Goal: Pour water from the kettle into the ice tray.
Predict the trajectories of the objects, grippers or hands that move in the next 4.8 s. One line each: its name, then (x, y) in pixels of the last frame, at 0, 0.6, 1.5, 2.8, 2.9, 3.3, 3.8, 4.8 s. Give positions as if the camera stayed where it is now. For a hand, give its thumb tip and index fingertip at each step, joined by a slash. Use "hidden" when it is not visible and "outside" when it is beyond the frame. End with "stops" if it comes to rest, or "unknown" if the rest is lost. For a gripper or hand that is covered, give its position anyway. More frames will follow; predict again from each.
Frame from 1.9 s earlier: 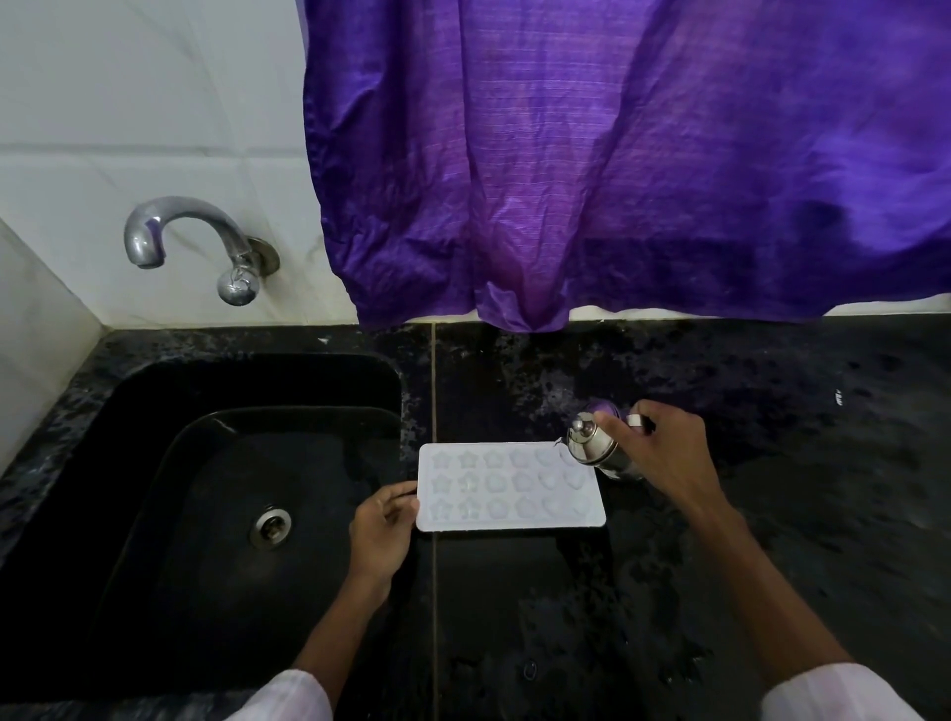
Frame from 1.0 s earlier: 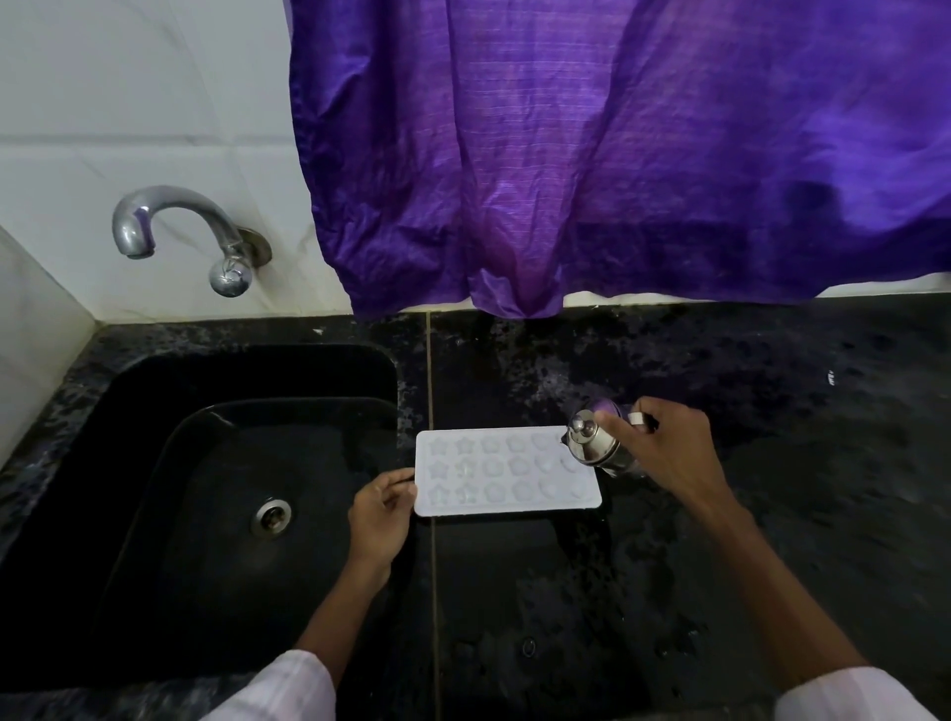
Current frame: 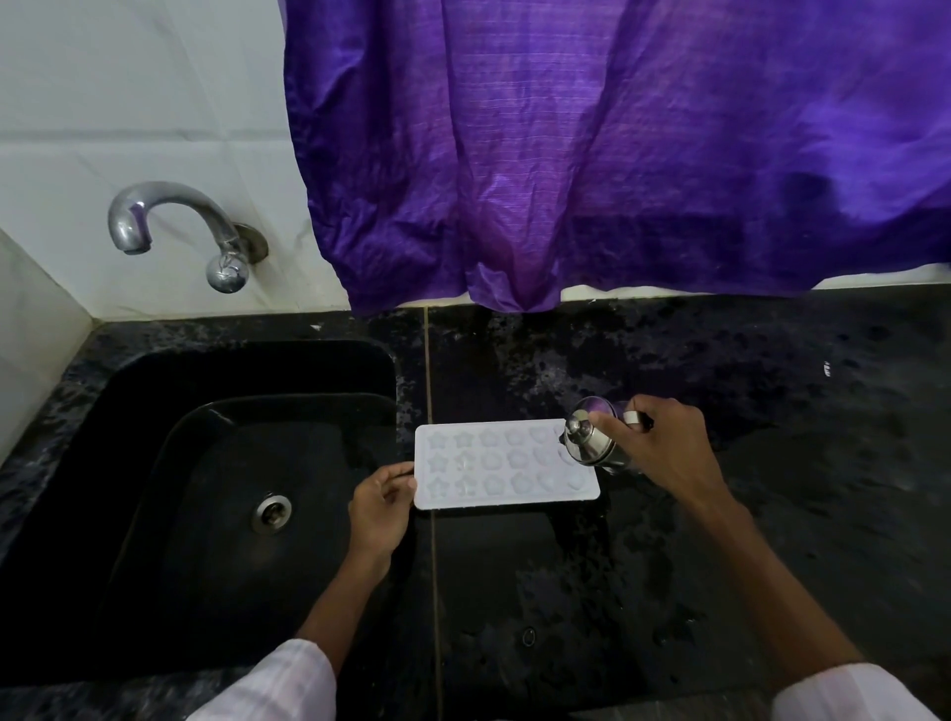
small steel kettle: (599, 436) (599, 436) (604, 462) (631, 462) (631, 462) (630, 460) (631, 458) (622, 428)
right hand: (594, 416)/(645, 439) (595, 416)/(645, 439) (599, 447)/(654, 470) (627, 444)/(682, 470) (626, 445)/(680, 469) (626, 444)/(681, 468) (627, 443)/(683, 466) (614, 411)/(666, 433)

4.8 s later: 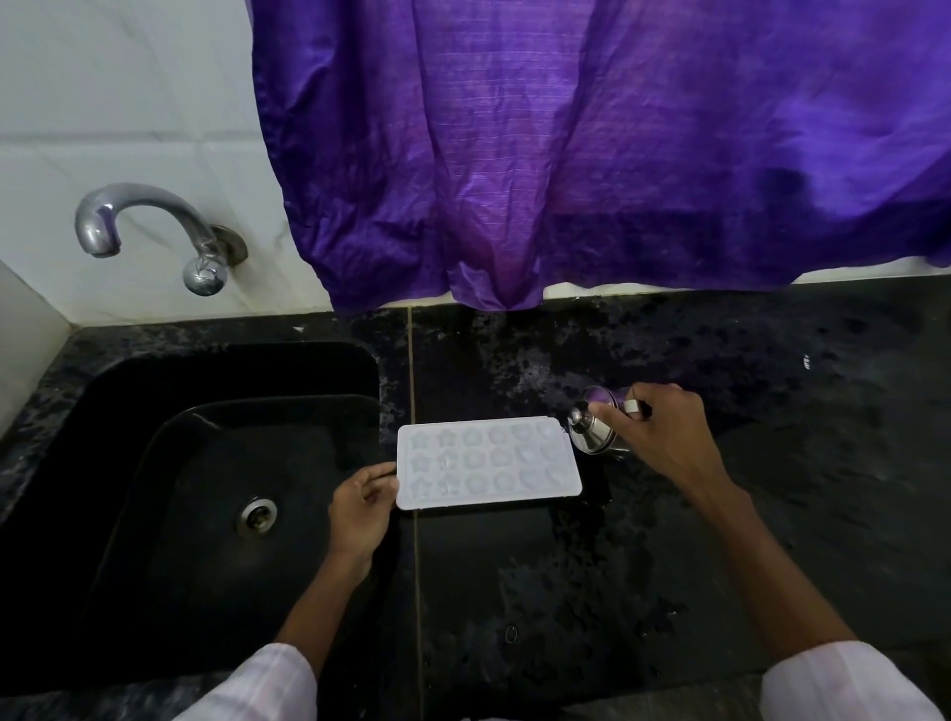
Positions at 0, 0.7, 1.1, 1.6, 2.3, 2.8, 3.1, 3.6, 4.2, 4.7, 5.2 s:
white ice tray: (486, 462) (487, 462) (486, 462) (486, 461) (486, 461) (485, 462) (487, 462) (488, 463) (490, 463) (488, 463) (509, 483)
small steel kettle: (600, 424) (601, 418) (601, 409) (605, 401) (599, 390) (594, 402) (522, 374) (440, 360) stops
left hand: (396, 482)/(397, 467) (396, 483)/(397, 467) (397, 482)/(398, 468) (397, 482)/(398, 467) (395, 483)/(396, 467) (396, 482)/(397, 467) (395, 484)/(398, 469) (392, 486)/(398, 467) (394, 475)/(396, 457) (401, 477)/(403, 462) (414, 478)/(416, 464)
right hand: (592, 406)/(643, 427) (593, 402)/(644, 421) (594, 394)/(641, 413) (596, 387)/(643, 404) (590, 377)/(642, 390) (606, 359)/(629, 393) (544, 338)/(544, 357) (462, 331)/(464, 349) (547, 360)/(545, 379) (572, 444)/(567, 443) (607, 483)/(602, 477)

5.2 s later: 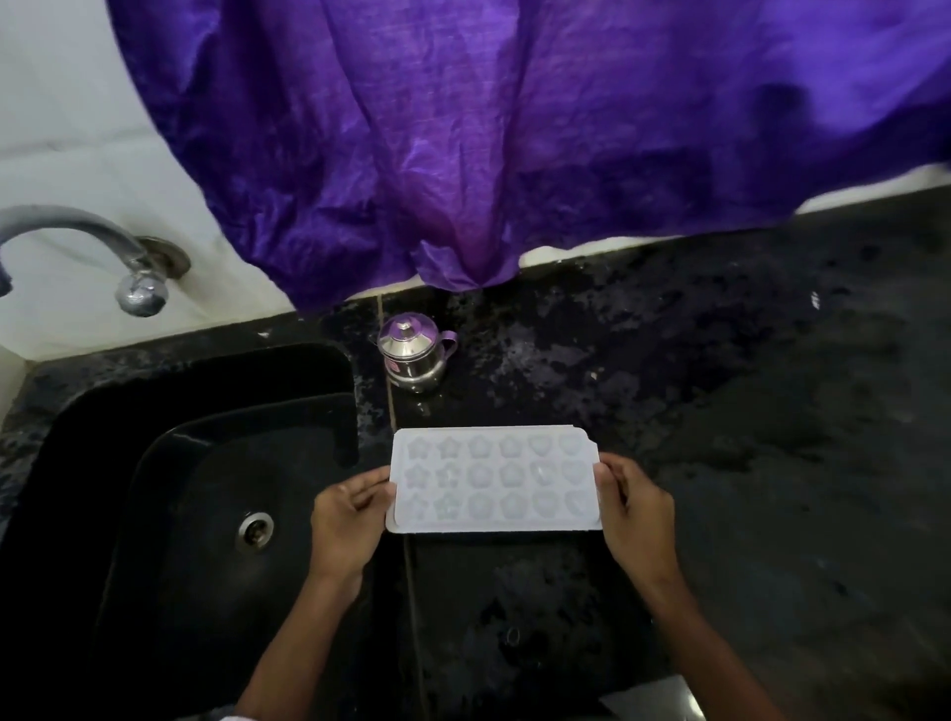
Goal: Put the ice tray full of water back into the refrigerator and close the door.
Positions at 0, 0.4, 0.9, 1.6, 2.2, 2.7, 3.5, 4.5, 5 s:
white ice tray: (495, 479) (552, 571) outside outside hidden hidden hidden hidden hidden
left hand: (394, 486)/(394, 470) (445, 528)/(453, 507) (631, 695)/(649, 675) outside unknown
right hand: (601, 467)/(596, 460) (690, 633)/(680, 616) outside outside unknown

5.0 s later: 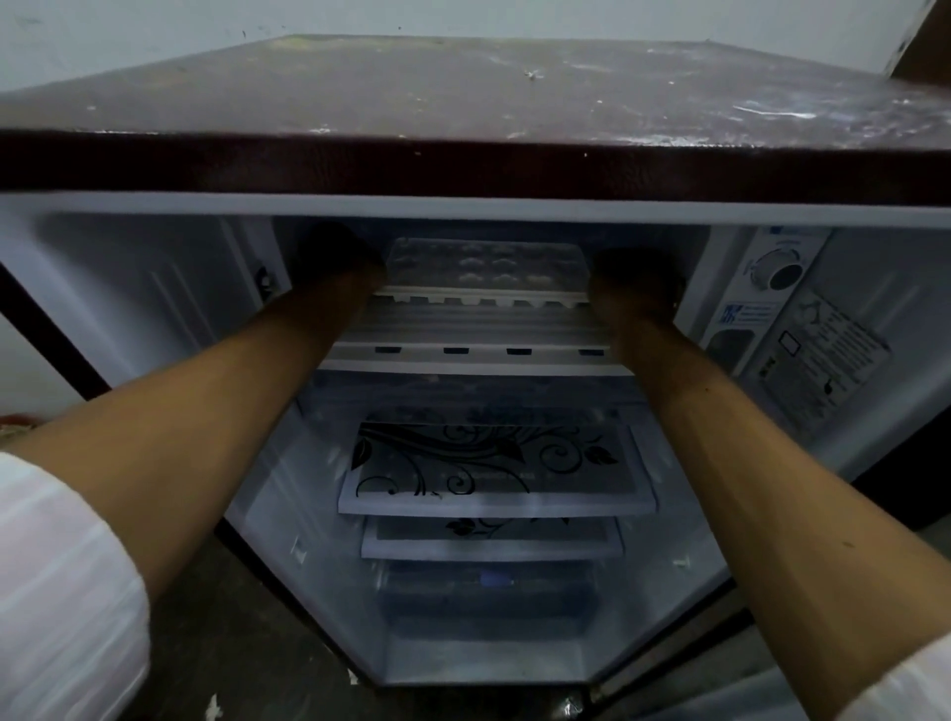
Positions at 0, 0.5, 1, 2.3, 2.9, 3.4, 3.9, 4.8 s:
maroon refrigerator door: (758, 684) (758, 684) (758, 684) (758, 684) (882, 672) (867, 685) outside (669, 651)

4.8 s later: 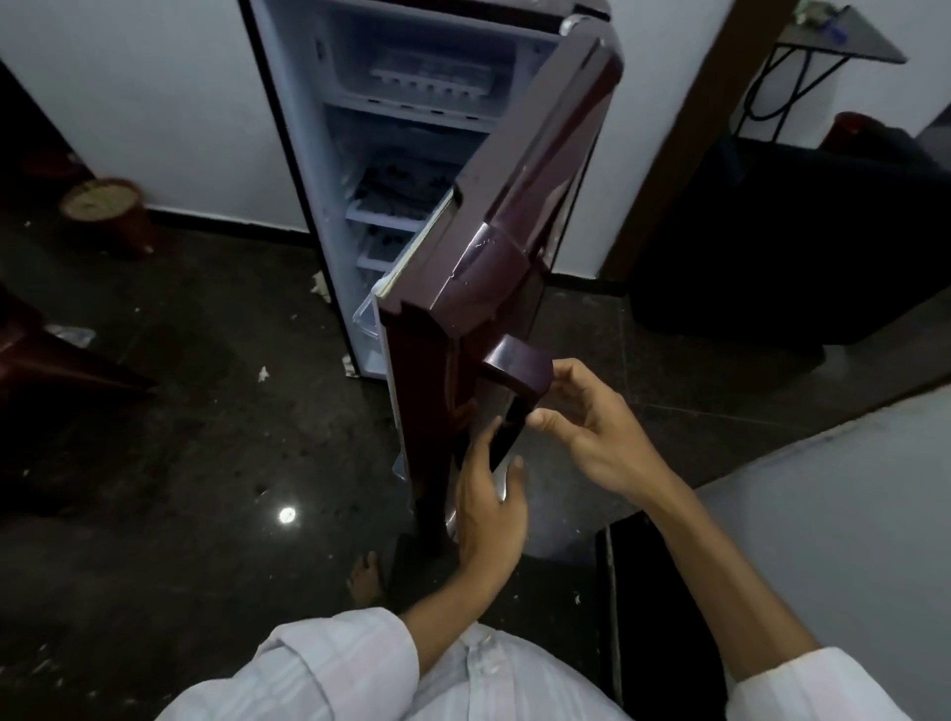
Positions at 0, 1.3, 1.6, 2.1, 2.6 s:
maroon refrigerator door: (490, 282) (477, 225) (479, 207) (478, 210) (499, 217)
left hand: (518, 457)/(501, 413) (281, 291)/(286, 273) (262, 243)/(272, 227) (264, 188)/(276, 183) (269, 178)/(282, 166)
right hand: (528, 414)/(528, 379) (264, 246)/(262, 236) (251, 200)/(251, 191) (253, 150)/(257, 141) (258, 137)/(265, 129)

